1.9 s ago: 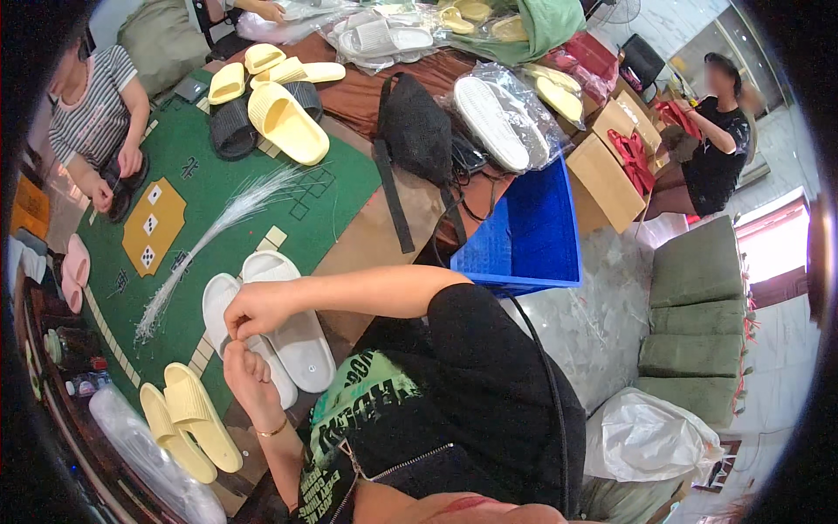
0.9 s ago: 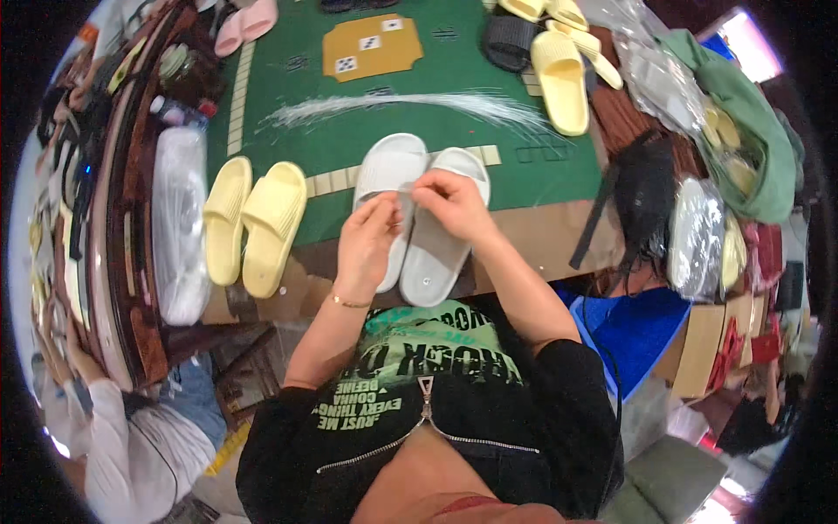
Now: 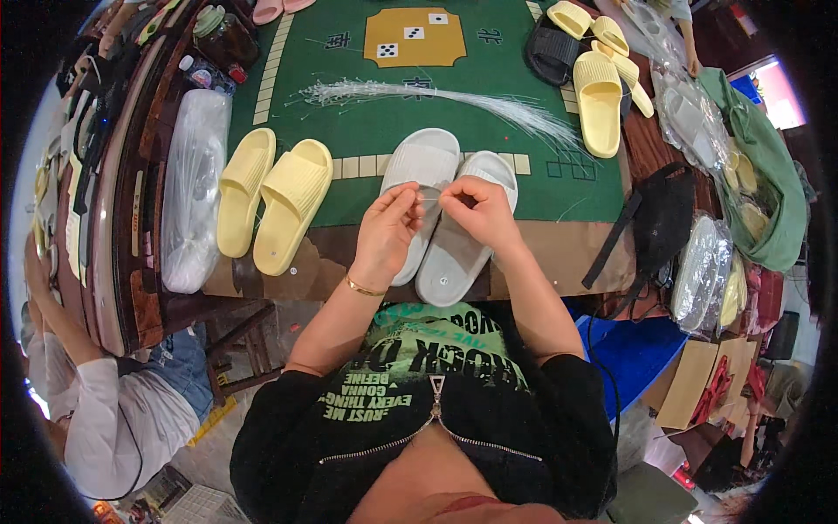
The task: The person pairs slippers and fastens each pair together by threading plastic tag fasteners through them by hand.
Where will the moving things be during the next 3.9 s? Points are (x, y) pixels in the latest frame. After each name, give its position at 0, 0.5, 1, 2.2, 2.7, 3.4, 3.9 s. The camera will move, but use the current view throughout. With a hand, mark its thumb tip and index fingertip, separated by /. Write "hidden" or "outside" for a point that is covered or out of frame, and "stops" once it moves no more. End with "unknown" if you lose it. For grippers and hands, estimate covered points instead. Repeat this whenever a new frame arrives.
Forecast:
clear plastic tag fastener: (429, 198) (430, 199) (429, 201) (414, 180) (410, 181) stops
left hand: (407, 192)/(414, 186) (407, 195)/(412, 186) (407, 196)/(412, 183) (393, 176)/(407, 174) (390, 176)/(400, 182) (390, 183)/(392, 171) (395, 188)/(397, 185)
right hand: (445, 200)/(448, 200) (446, 200)/(448, 199) (444, 203)/(447, 202) (434, 189)/(435, 191) (431, 190)/(431, 190) (424, 189)/(425, 188) (422, 189)/(421, 186)

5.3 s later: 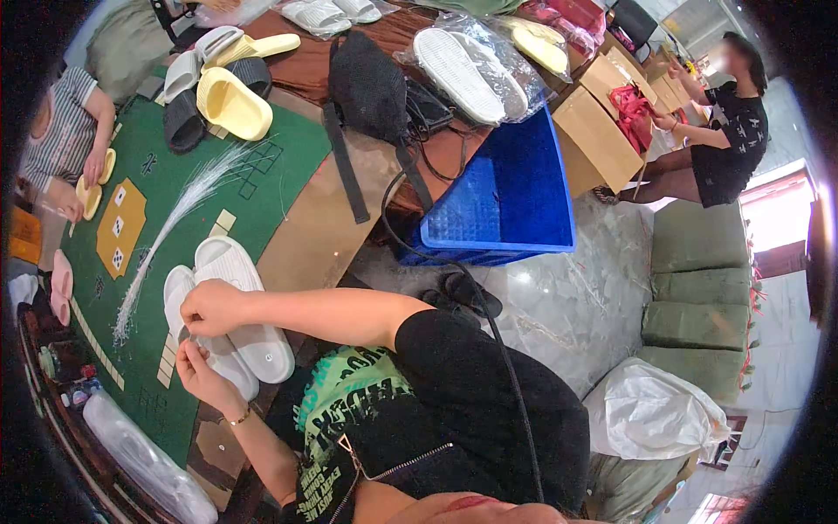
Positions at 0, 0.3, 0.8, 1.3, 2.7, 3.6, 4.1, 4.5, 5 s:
light grey slipper (left foot): (206, 335) (206, 335) (206, 335) (206, 335) (206, 335) (195, 357) (152, 472) stops
light grey slipper (right foot): (244, 312) (244, 312) (244, 312) (244, 312) (244, 312) (247, 320) (173, 416) stops
left hand: (187, 345)/(189, 341) (189, 344)/(194, 341) (190, 344)/(195, 341) (191, 344)/(196, 343) (193, 346)/(196, 344) (219, 315)/(215, 322) (159, 419)/(140, 433) (202, 355)/(186, 350) (200, 374)/(186, 367)
right hand: (196, 327)/(199, 325) (197, 327)/(198, 325) (198, 328)/(200, 326) (199, 328)/(200, 328) (198, 332)/(199, 328) (212, 233)/(214, 239) (236, 213)/(234, 219) (309, 514)/(299, 520) outside

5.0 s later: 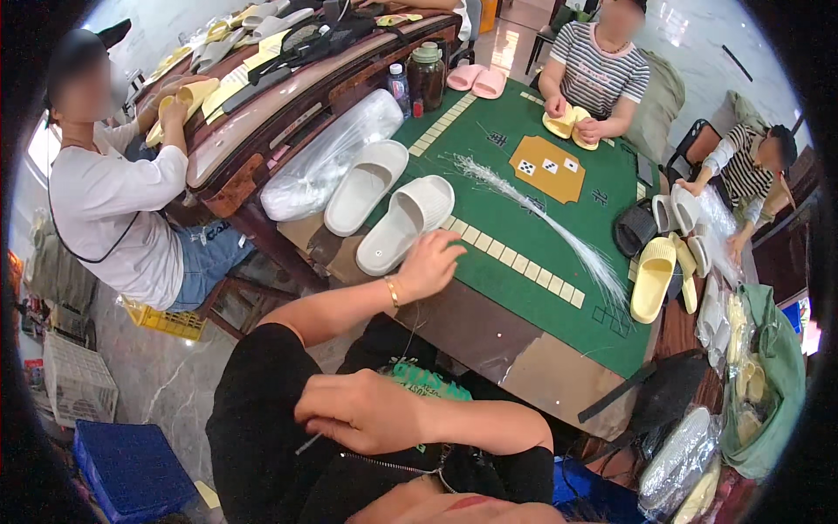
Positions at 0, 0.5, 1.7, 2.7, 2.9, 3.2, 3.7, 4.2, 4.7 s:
light grey slipper (right foot): (406, 224) (384, 214) stops
yellow slipper (left foot): (653, 279) (653, 279) (653, 279) (650, 278) (671, 271) (728, 268) (633, 281) (467, 299) (442, 301)
yellow slipper (right foot): (686, 272) (686, 272) (686, 272) (690, 275) (692, 277) (699, 274) (598, 258) (509, 291) (513, 324)
left hand: (452, 265)/(462, 251) (403, 247)/(406, 239) (420, 273)/(430, 270) (406, 286)/(413, 273) (405, 287)/(412, 274) (408, 285)/(413, 273) (434, 283)/(439, 265) (443, 281)/(422, 249) (431, 279)/(446, 243)
right hand: (316, 425)/(304, 410) (311, 422)/(297, 413) (344, 427)/(330, 420) (669, 271)/(672, 278) (695, 269)/(694, 272) (745, 269)/(740, 272) (660, 268)/(653, 256) (527, 299)/(538, 291) (537, 344)/(544, 348)

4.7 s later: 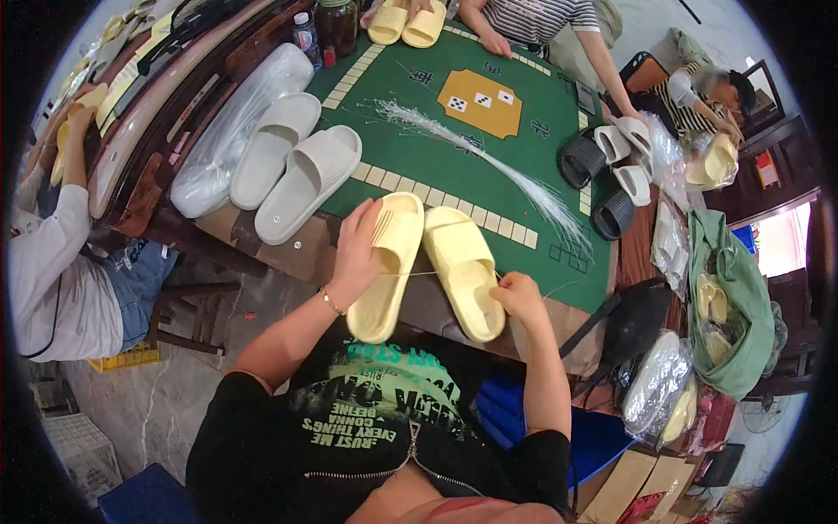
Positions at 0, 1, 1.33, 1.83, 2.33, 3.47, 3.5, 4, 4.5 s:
yellow slipper (left foot): (386, 266) (411, 249) (417, 255) (411, 250) stops
yellow slipper (right foot): (465, 272) (458, 272) (461, 293) (458, 282) (460, 284) (468, 274) (468, 274) (463, 275) (470, 269)
clear plastic tag fastener: (422, 274) (449, 224) hidden hidden hidden (460, 184) (459, 183) hidden hidden
left hand: (369, 245)/(379, 202) (416, 246)/(422, 242) (437, 235)/(442, 242) (429, 234)/(435, 230) (431, 233)/(440, 235) (461, 262)/(465, 273) (462, 262)/(466, 272) (473, 259)/(467, 265) (476, 264)/(475, 271)
right hand: (495, 291)/(503, 292) (485, 209)/(483, 210) (453, 199)/(449, 199) (448, 206)/(442, 208) (477, 205)/(471, 202) (490, 208)/(484, 209) (489, 209)/(483, 210) (476, 223)/(474, 223) (488, 216)/(487, 211)

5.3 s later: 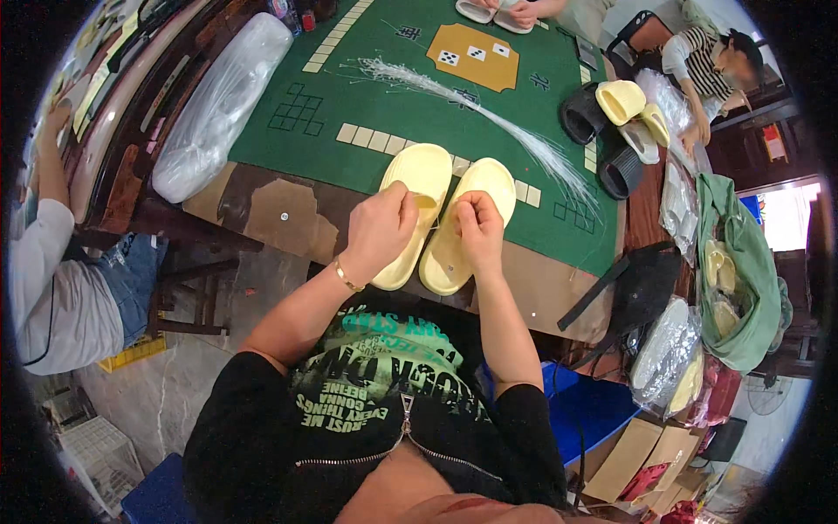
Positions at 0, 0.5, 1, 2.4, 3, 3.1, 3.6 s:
left hand: (412, 199)/(402, 206) (428, 195)/(428, 192) (432, 212)/(436, 205) stops
right hand: (461, 204)/(459, 203) (455, 208)/(455, 207) (456, 208)/(453, 209) (451, 211)/(448, 212) (449, 212)/(446, 214) (448, 212)/(445, 215) (441, 215)/(439, 217)

